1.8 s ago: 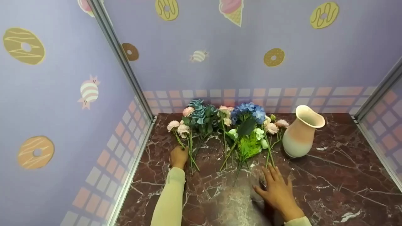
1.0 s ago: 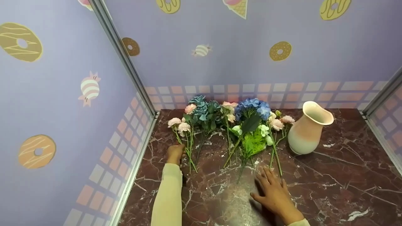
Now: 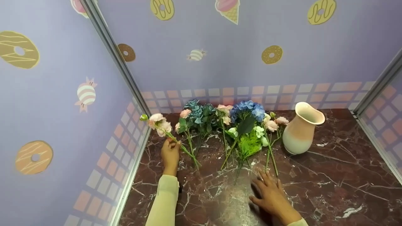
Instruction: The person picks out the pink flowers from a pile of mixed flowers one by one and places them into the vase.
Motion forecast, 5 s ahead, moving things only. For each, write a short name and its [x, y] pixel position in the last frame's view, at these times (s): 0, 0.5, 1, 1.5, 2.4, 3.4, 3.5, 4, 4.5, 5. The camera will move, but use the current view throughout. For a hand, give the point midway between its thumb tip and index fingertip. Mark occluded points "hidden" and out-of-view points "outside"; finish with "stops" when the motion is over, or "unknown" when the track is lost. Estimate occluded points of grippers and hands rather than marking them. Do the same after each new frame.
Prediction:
pale pink rose stem: [161, 127] [170, 121] [163, 125] [154, 131] [181, 138] [222, 130] [226, 131] [224, 134] [220, 139] [234, 143]
left hand: [176, 138] [182, 136] [178, 136] [176, 137] [190, 145] [226, 156] [230, 158] [227, 153] [229, 154] [236, 157]
right hand: [248, 186] [248, 183] [248, 186] [248, 188] [249, 191] [232, 160] [231, 161] [233, 164] [231, 165] [235, 167]

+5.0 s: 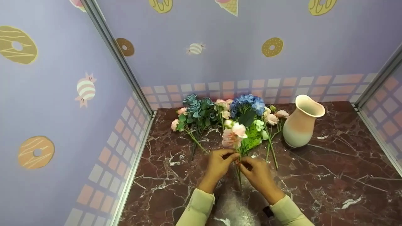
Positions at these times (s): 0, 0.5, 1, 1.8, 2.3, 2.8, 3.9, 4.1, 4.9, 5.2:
pale pink rose stem: [234, 136] [321, 75] [362, 49] [323, 66] [283, 84] [310, 97] stops
pink rose stem with leaves: [181, 121] [181, 121] [181, 121] [181, 121] [181, 121] [181, 121] [180, 119] [178, 119] [196, 138] [201, 142]
left hand: [236, 151] [222, 151] [217, 155] [217, 158] [216, 158] [210, 154] [199, 142] [209, 146] [215, 143] [223, 147]
right hand: [235, 161] [300, 108] [334, 79] [313, 91] [297, 99] [306, 124] [255, 165] [245, 160] [241, 170] [238, 162]

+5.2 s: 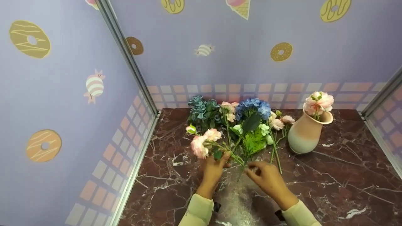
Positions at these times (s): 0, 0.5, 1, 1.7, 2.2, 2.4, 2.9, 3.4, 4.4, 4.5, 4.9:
pink rose stem with leaves: [207, 144] [222, 144] [236, 127] [254, 118] [287, 93] [296, 85] [301, 87] [308, 92] stops
peach-pink rose stem: [229, 113] [229, 113] [229, 113] [229, 113] [229, 113] [229, 113] [229, 113] [229, 113] [228, 112] [227, 114] [231, 127]
left hand: [228, 150] [237, 151] [238, 152] [238, 156] [236, 157] [235, 157] [233, 157] [233, 152] [227, 137] [228, 140] [239, 156]
right hand: [242, 166] [239, 157] [259, 135] [278, 111] [297, 101] [299, 100] [299, 113] [294, 125] [266, 168] [263, 165] [244, 164]

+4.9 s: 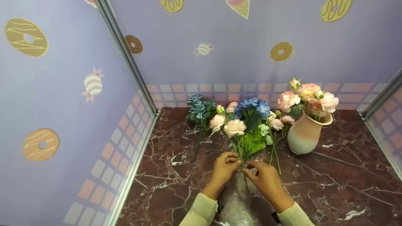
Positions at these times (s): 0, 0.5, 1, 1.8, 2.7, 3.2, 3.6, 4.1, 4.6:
peach-pink rose stem: [229, 127] [226, 132] [230, 136] [236, 141] [268, 106] [285, 104] [292, 104] [298, 96] [301, 94]
left hand: [237, 157] [233, 144] [237, 147] [240, 146] [242, 158] [240, 159] [238, 159] [237, 160] [234, 160]
right hand: [242, 164] [244, 168] [244, 157] [249, 154] [286, 105] [297, 106] [300, 107] [304, 106] [308, 105]

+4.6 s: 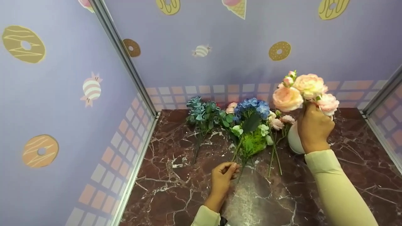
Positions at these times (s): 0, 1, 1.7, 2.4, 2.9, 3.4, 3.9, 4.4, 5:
blue hydrangea stem: [251, 114] [251, 114] [251, 115] [209, 105] stops
leafy pink rose stem: [231, 111] [231, 111] [231, 111] [231, 111] [231, 111] [233, 110] [236, 100] [247, 109] [243, 120]
left hand: [235, 162] [234, 164] [234, 152] [211, 142] [234, 142] [229, 144] [236, 151] [248, 164] [242, 141]
right hand: [307, 104] [308, 116] [265, 167] [256, 175] [259, 175] [259, 175] [249, 155] [245, 141] [245, 150]

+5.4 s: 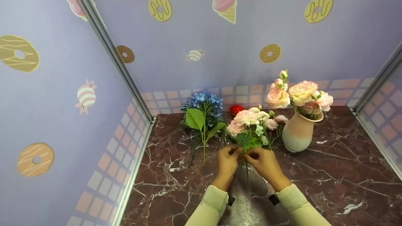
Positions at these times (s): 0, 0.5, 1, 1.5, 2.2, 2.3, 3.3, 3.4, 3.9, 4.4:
leafy pink rose stem: [245, 123] [257, 116] [271, 106] [290, 95] stops
cream-peach rose stem: [259, 115] [259, 115] [259, 115] [259, 115] [259, 115] [259, 115] [259, 115] [259, 115] [254, 110] [228, 118]
left hand: [240, 145] [233, 150] [232, 152] [229, 156] [231, 161] [231, 162] [250, 159] [254, 158] [257, 141] [242, 135]
right hand: [243, 153] [279, 113] [289, 109] [299, 110] [275, 153] [273, 156] [270, 159] [270, 160] [262, 164] [256, 170]

